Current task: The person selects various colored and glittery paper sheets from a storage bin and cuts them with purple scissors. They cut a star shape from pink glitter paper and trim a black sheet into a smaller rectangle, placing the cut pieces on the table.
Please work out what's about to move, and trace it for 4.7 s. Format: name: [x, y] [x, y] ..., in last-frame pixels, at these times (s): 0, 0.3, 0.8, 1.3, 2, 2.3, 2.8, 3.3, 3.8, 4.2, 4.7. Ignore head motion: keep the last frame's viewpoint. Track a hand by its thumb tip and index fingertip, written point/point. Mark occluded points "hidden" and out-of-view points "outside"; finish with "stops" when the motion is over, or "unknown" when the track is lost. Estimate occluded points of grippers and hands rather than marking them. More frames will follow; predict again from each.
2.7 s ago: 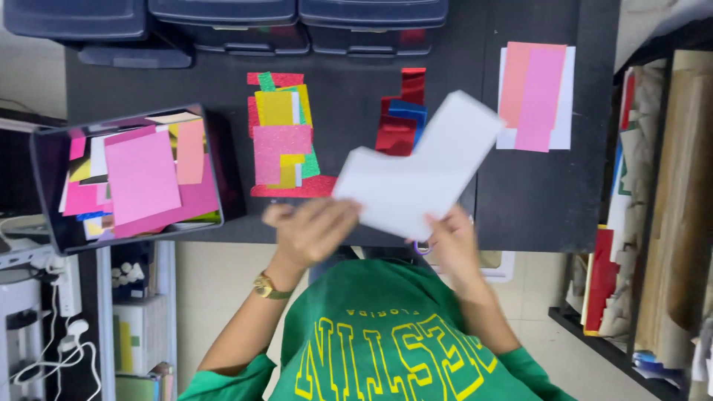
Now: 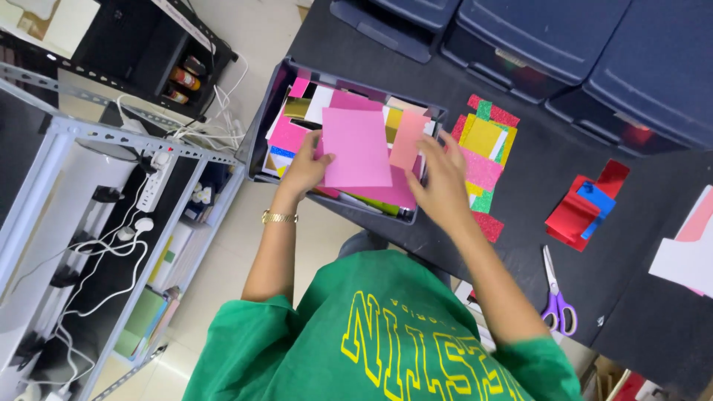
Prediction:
bunch of pink and peach papers: [356, 148] [354, 156] [343, 147] [542, 187] [705, 242] [707, 243] outside stops
large white L-shaped paper: hidden hidden hidden [457, 139] [457, 139] [457, 139] [457, 139] [427, 125] [519, 111] [625, 212] outside
small gold card with white back: hidden hidden [405, 126] [405, 126] [405, 126] [405, 126] [405, 126] [403, 113] [453, 148] [504, 183] [565, 196]
left hand: [335, 158]/[324, 134] [341, 175]/[325, 136] [316, 182]/[300, 140] [495, 221]/[473, 179] [439, 189]/[412, 158] [350, 167]/[313, 146] [385, 140]/[399, 120] [365, 116]/[393, 112] [418, 136]/[434, 136] [478, 180]/[488, 173] [539, 193]/[547, 187]
right hand: [413, 176]/[425, 139] [392, 167]/[397, 150] [333, 205]/[328, 197] [495, 248]/[502, 236] [674, 260]/[672, 265] [678, 277]/[687, 289] [674, 323]/[686, 320] [632, 346]/[647, 343] [512, 199]/[543, 169] [612, 248]/[622, 239] outside

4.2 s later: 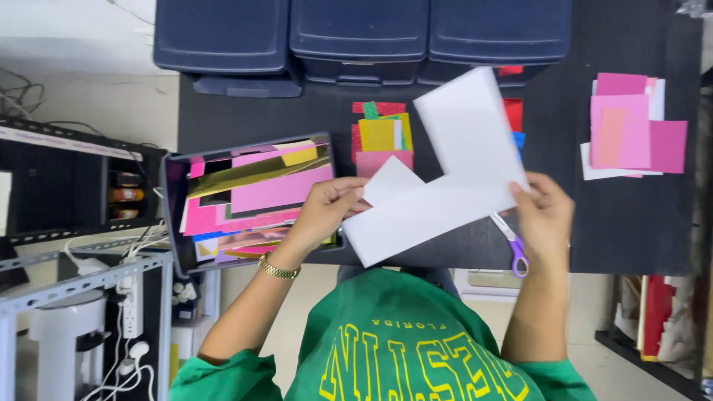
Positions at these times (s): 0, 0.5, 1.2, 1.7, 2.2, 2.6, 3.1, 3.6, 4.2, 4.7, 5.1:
large white L-shaped paper: [462, 178] outside [619, 134] [608, 136] stops
small gold card with white back: [390, 182] [458, 159] [500, 157] [487, 153] stops
long gold foil strip: [251, 174] [251, 174] [251, 174] [251, 174] [267, 181] [273, 214] [417, 117] [503, 149] [496, 162] stops
purple scissors: [514, 243] [514, 243] [514, 243] [514, 243] [514, 243] [514, 243] [514, 243] [514, 243] [516, 246] [598, 263] [605, 253]
pink rectangular sheet: [278, 187] [278, 187] [278, 187] [278, 187] [278, 187] [278, 187] [278, 187] [282, 179] [283, 182] [272, 190] [251, 227]
black paper sheet: hidden hidden hidden hidden hidden hidden hidden hidden hidden [275, 222] [272, 258]
left hand: [362, 192]/[371, 180] [435, 168]/[440, 160] [480, 180]/[488, 163] [286, 182]/[267, 160] [280, 216]/[267, 176] [254, 218]/[264, 212] [228, 208]/[183, 193] [265, 196]/[227, 184] [276, 186]/[220, 177] [230, 188]/[232, 186] [199, 233]/[193, 228]
right hand: [516, 188]/[520, 177] [694, 213]/[704, 215] [600, 166]/[599, 170] [613, 197]/[611, 196] [511, 188]/[509, 182] [302, 218]/[284, 192] [444, 185]/[461, 167] [480, 201]/[501, 191] [509, 256]/[526, 241] [587, 274]/[603, 264] [580, 229]/[597, 220]

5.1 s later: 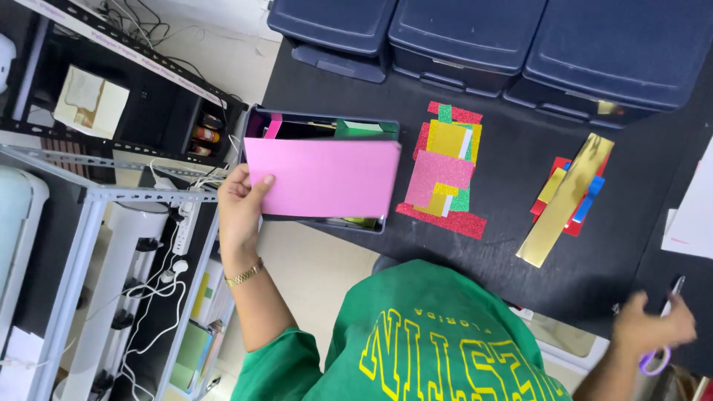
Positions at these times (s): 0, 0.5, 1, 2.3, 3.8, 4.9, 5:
purple scissors: [664, 329] [666, 330] [666, 330] [684, 333] [673, 365] outside outside
pink rectangular sheet: [323, 178] [429, 179] [581, 197] outside stops
black paper sheet: [323, 218] [412, 133] [547, 157] [643, 203] [667, 306] outside outside
left hand: [271, 176]/[267, 170] [370, 172]/[353, 153] [468, 193]/[458, 155] [552, 225]/[550, 198] [597, 262]/[588, 265] [635, 296]/[603, 225] [629, 275]/[629, 221]
right hand: [642, 296]/[666, 292] [487, 190]/[504, 174] [625, 243]/[639, 238] [703, 341]/outside [667, 384]/[668, 385] outside outside

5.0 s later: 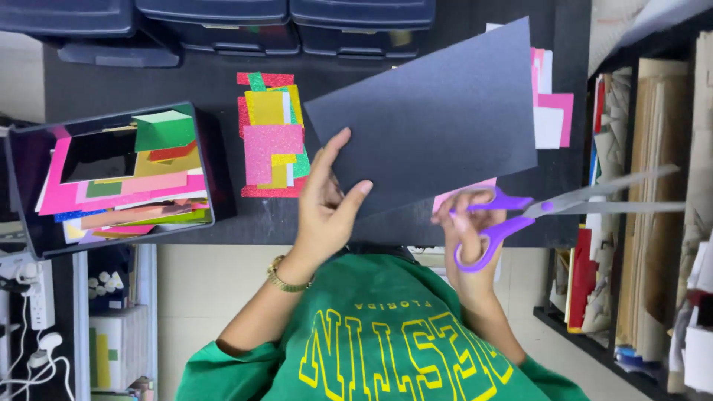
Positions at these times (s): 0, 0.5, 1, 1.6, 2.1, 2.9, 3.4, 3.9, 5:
purple scissors: [529, 213] [413, 254] [402, 244] [400, 244] [397, 242] [395, 234] [392, 250] [390, 231] [354, 231]
black paper sheet: [426, 120] [414, 106] [420, 114] [425, 120] [415, 119] [414, 115] [378, 145] [377, 94] [295, 95]
left hand: [364, 184]/[338, 133] [353, 185]/[347, 111] [357, 192]/[352, 122] [358, 194]/[348, 126] [354, 195]/[344, 126] [348, 190]/[321, 117] [314, 165]/[337, 129] [297, 169]/[297, 118] [283, 173]/[244, 119]
right hand: [453, 215]/[471, 201] [402, 302]/[393, 267] [386, 289]/[392, 269] [386, 293]/[395, 273] [383, 286]/[395, 274] [382, 278]/[397, 273] [390, 297]/[404, 288] [389, 281]/[370, 273] [341, 272]/[335, 268]

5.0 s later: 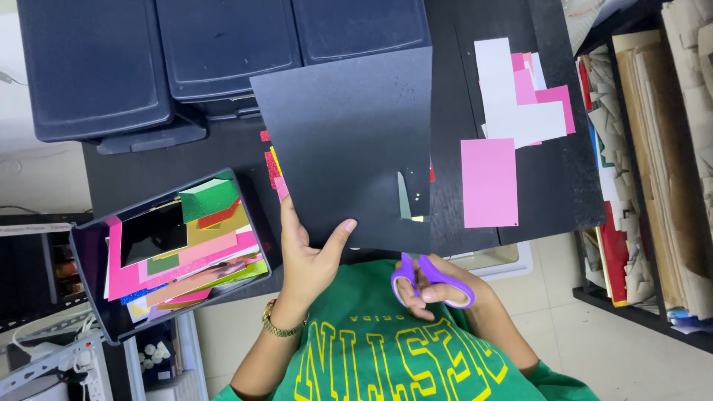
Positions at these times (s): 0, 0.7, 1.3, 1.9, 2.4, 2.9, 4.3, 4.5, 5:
purple scissors: [417, 256] [398, 250] [395, 247] [395, 247] [394, 244] [396, 245] [401, 218] [400, 219] [419, 231]
black paper sheet: [351, 150] [328, 147] [325, 144] [331, 146] [331, 147] [340, 151] [356, 171] [356, 171] [371, 182]
left hand: [352, 219]/[311, 180] [343, 218]/[303, 183] [342, 215]/[303, 181] [343, 214]/[302, 177] [344, 215]/[304, 178] [353, 217]/[313, 178] [364, 234]/[328, 189] [365, 235]/[327, 188] [366, 232]/[319, 168]
right hand: [418, 297]/[407, 295] [384, 279]/[388, 282] [380, 273]/[388, 277] [379, 271]/[387, 273] [377, 266]/[389, 272] [378, 262]/[391, 267] [386, 255]/[402, 273] [386, 256]/[403, 274] [408, 268]/[399, 269]

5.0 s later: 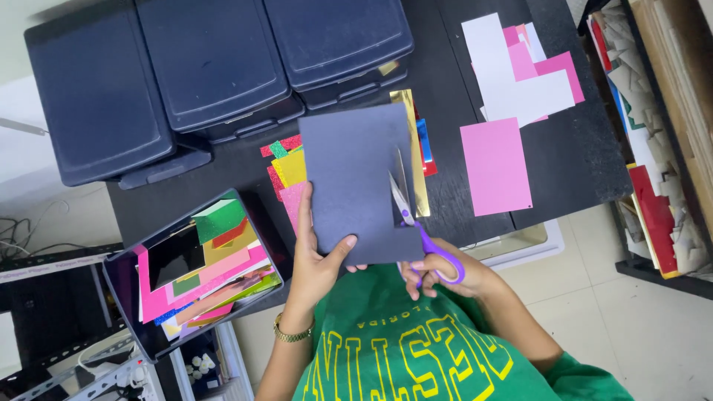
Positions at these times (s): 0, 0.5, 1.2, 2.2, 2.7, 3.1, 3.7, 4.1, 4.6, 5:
purple scissors: [417, 225] [424, 223] [430, 228] [475, 235] [490, 228] [475, 217] [508, 180] [514, 153] [518, 147] [518, 147]
black paper sheet: [354, 184] [377, 197] [386, 206] [441, 216] [466, 205] [454, 209] [424, 200] [447, 173] [495, 115] [514, 67]
left hand: [355, 234]/[301, 177] [380, 250]/[333, 190] [384, 263]/[346, 200] [435, 231]/[434, 187] [459, 217]/[453, 179] [449, 221]/[442, 186] [416, 204]/[404, 175] [442, 188]/[431, 155] [430, 181]/[409, 156] [413, 212]/[402, 191]
right hand: [409, 263]/[402, 264] [410, 257]/[404, 248] [416, 264]/[407, 258] [448, 274]/[443, 267] [470, 263]/[467, 257] [459, 242]/[460, 247] [493, 209]/[499, 205] [512, 179]/[510, 180] [540, 131]/[540, 115] [551, 87]/[549, 77]

